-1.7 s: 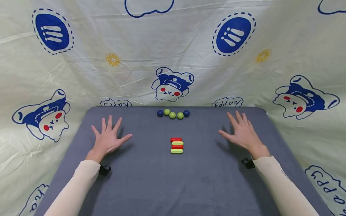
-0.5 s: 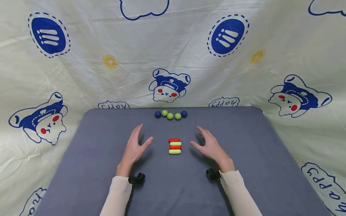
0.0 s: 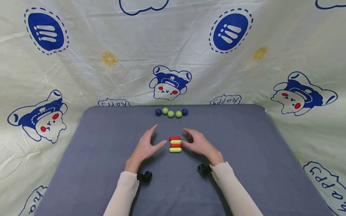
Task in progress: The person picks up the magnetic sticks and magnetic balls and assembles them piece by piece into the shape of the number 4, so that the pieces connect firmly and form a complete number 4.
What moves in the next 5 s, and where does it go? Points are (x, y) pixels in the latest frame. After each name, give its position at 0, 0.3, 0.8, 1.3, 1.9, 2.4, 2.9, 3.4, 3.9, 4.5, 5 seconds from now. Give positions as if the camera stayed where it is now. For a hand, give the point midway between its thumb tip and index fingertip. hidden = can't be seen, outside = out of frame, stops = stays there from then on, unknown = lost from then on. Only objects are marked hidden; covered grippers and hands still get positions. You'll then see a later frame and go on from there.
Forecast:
red magnetic stick: (175, 138) (175, 138) (175, 138) (174, 141) (174, 143) (175, 134) (173, 132) stops
left hand: (168, 132) (173, 133) (177, 134) (177, 140) (178, 141) (179, 134) (177, 131) (177, 130) (177, 130) (165, 114) (163, 109)
right hand: (188, 135) (186, 136) (184, 135) (184, 140) (185, 142) (184, 134) (182, 131) stops

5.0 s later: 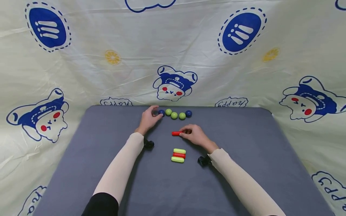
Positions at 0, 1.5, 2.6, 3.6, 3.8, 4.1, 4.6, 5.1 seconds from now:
blue magnetic ball: (162, 113) (163, 126) (167, 134) stops
left hand: (166, 110) (170, 125) (174, 132) stops
right hand: (185, 133) (186, 133) (185, 133) (195, 115) (196, 112) stops

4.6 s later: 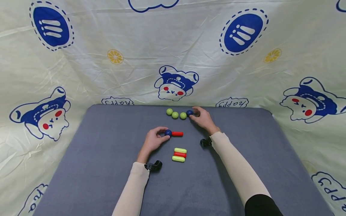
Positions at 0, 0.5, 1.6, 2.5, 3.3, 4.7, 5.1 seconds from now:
blue magnetic ball: (190, 113) (190, 113) (191, 120) (190, 130) (187, 134) stops
right hand: (197, 112) (196, 112) (198, 120) (197, 130) (194, 133) stops

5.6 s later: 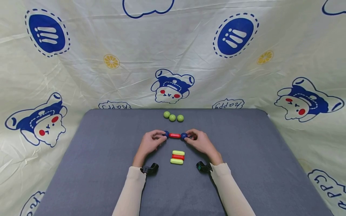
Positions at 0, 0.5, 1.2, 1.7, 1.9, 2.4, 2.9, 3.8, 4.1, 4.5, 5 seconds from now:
red magnetic stick: (175, 136) (174, 135) (171, 135) (170, 135) (169, 135) (170, 135) (169, 133) stops
blue magnetic ball: (166, 134) (165, 131) (165, 129) (167, 128) (167, 128) (168, 128) (167, 127) stops
blue magnetic ball: (184, 136) (182, 138) (177, 141) (173, 144) (172, 144) (171, 145) (170, 143) (167, 141) stops
right hand: (191, 136) (190, 137) (186, 140) (182, 143) (181, 143) (180, 144) (185, 144) (187, 151) (188, 152) (189, 150) (190, 147)

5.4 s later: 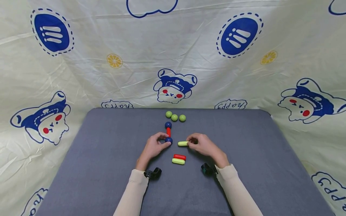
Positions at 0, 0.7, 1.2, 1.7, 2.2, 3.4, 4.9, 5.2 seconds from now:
right hand: (193, 143) (192, 138) (191, 137) (190, 138) (188, 139) (187, 139) (191, 131) (193, 124)

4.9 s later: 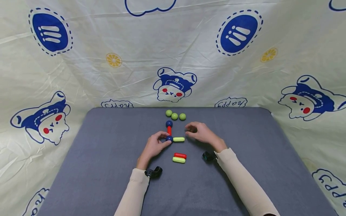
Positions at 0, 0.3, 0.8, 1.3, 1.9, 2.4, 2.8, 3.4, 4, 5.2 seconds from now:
lime green magnetic ball: (182, 116) (182, 116) (182, 116) (182, 117) (184, 117) (188, 123) (189, 130) (191, 135) (191, 138) (189, 139)
right hand: (191, 130) (193, 122) (191, 116) (188, 116) (190, 117) (194, 123) (195, 129) (197, 135) (196, 137) (194, 138)

